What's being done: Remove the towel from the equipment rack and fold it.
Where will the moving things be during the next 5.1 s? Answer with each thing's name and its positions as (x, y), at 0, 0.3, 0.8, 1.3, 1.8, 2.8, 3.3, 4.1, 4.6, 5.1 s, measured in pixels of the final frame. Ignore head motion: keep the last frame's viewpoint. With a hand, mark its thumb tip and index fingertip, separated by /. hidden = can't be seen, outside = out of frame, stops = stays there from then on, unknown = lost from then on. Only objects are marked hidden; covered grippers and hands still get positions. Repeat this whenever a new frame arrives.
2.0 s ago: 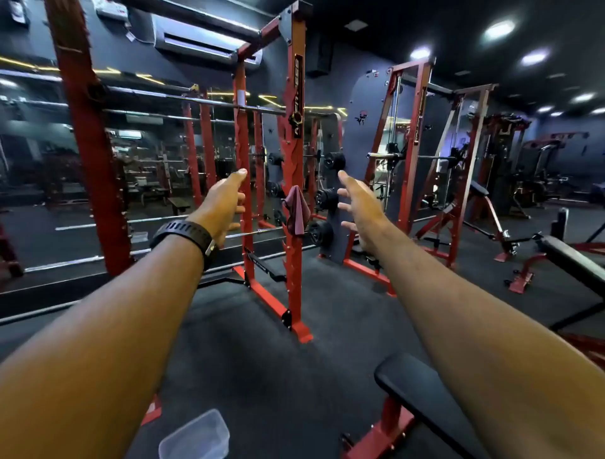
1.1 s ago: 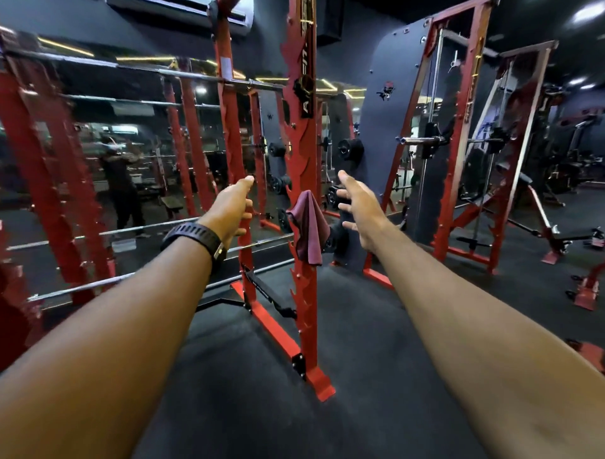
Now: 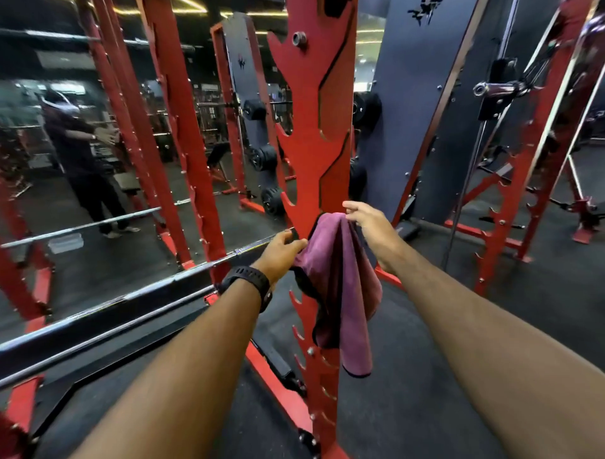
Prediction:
pink and grey towel: (340, 284) (341, 287) (356, 304) (568, 326) outside hidden hidden hidden hidden hidden
left hand: (302, 243)/(300, 239) (307, 253)/(306, 242) (324, 192)/(333, 181) (569, 142)/outside unknown
right hand: (349, 221)/(341, 208) (334, 215)/(331, 230) (369, 264)/(385, 274) outside unknown

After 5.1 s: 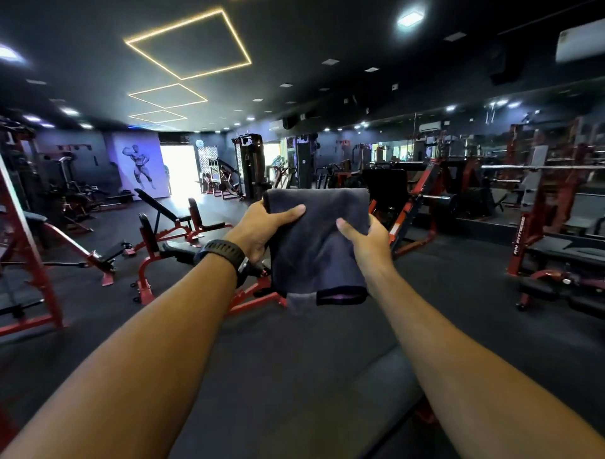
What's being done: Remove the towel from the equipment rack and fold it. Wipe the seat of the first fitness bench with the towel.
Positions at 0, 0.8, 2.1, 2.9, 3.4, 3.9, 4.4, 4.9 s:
pink and grey towel: (317, 246) (336, 233) outside outside outside outside outside outside
left hand: (302, 210)/(298, 207) (336, 212)/(336, 222) outside outside outside outside outside outside
right hand: (339, 221)/(343, 218) (325, 254)/(323, 224) outside outside outside outside outside outside

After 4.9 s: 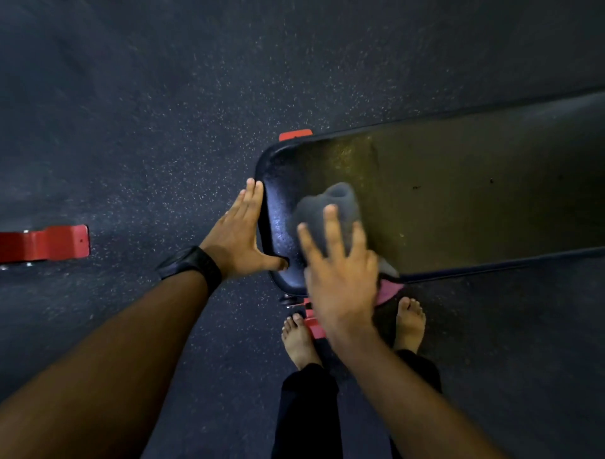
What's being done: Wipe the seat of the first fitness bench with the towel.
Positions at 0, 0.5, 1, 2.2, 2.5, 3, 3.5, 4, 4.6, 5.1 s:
pink and grey towel: (336, 238) (319, 244) (352, 231) (377, 146) (386, 234) (401, 220) (411, 213) (435, 199) (456, 146) (469, 148)
left hand: (289, 265)/(256, 181) (268, 220)/(251, 183) (299, 226)/(265, 181) (311, 196)/(283, 163) (327, 192)/(299, 160) (342, 187)/(321, 155) (349, 181)/(331, 149) (376, 174)/(359, 142) (400, 169)/(377, 138) (400, 161)/(383, 130)
right hand: (311, 262)/(308, 223) (296, 264)/(291, 222) (327, 253)/(326, 209) (356, 167)/(347, 123) (355, 259)/(358, 212) (367, 253)/(369, 201) (384, 239)/(378, 196) (398, 230)/(404, 175) (434, 166)/(430, 121) (443, 170)/(442, 125)

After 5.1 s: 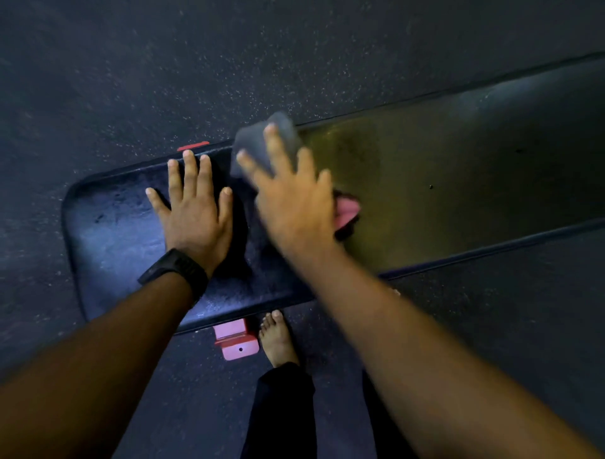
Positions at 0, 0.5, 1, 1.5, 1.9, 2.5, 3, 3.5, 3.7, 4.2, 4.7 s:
pink and grey towel: (282, 170) (317, 156) (332, 138) (366, 126) (373, 174) (440, 107) (464, 106) (481, 92) (532, 178) (554, 168) (564, 165)
left hand: (219, 188)/(199, 156) (251, 185)/(230, 152) (273, 181)/(253, 148) (296, 169)/(276, 137) (322, 168)/(307, 133) (350, 158)/(334, 125) (363, 146)/(346, 114) (393, 145)/(372, 112) (409, 143)/(389, 110) (422, 135)/(403, 104) (445, 126)/(431, 94)
right hand: (261, 196)/(245, 149) (296, 184)/(283, 134) (313, 158)/(296, 115) (347, 139)/(335, 96) (338, 202)/(330, 154) (421, 129)/(411, 93) (446, 126)/(439, 88) (462, 111)/(451, 73) (489, 195)/(504, 150) (508, 189)/(522, 142) (516, 184)/(537, 137)

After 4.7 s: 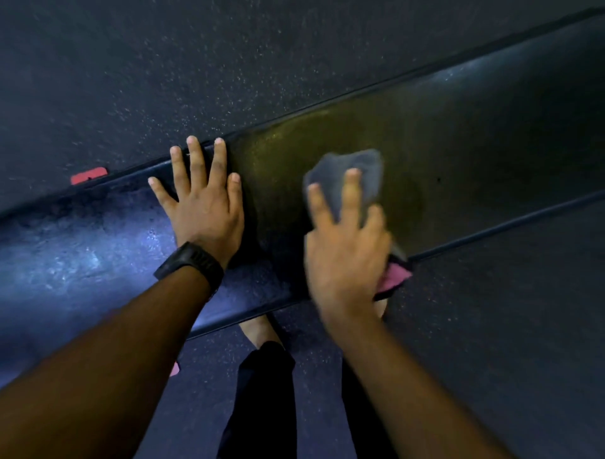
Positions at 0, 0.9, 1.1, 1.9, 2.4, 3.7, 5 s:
pink and grey towel: (352, 208) (443, 125) (369, 192) (501, 84) (512, 80) (506, 145) outside
left hand: (229, 174)/(214, 139) (282, 159)/(261, 125) (295, 159)/(277, 125) (323, 150)/(301, 117) (348, 140)/(323, 106) (433, 108)/(412, 72) (505, 74)/(481, 42)
right hand: (312, 230)/(319, 181) (410, 150)/(414, 97) (341, 211)/(325, 174) (467, 105)/(479, 53) (474, 102)/(487, 48) (469, 162)/(464, 124) (604, 63)/outside

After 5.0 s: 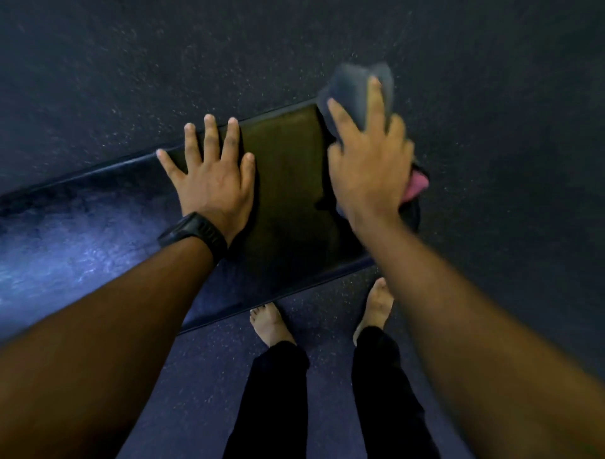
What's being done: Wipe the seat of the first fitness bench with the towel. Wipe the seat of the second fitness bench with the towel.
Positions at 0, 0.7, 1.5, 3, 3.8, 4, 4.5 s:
pink and grey towel: (364, 128) (339, 207) (375, 152) hidden hidden hidden hidden
left hand: (245, 152)/(228, 118) (279, 148)/(264, 113) (293, 153)/(277, 117) unknown
right hand: (338, 144)/(338, 98) (313, 227)/(303, 193) (355, 165)/(353, 126) unknown

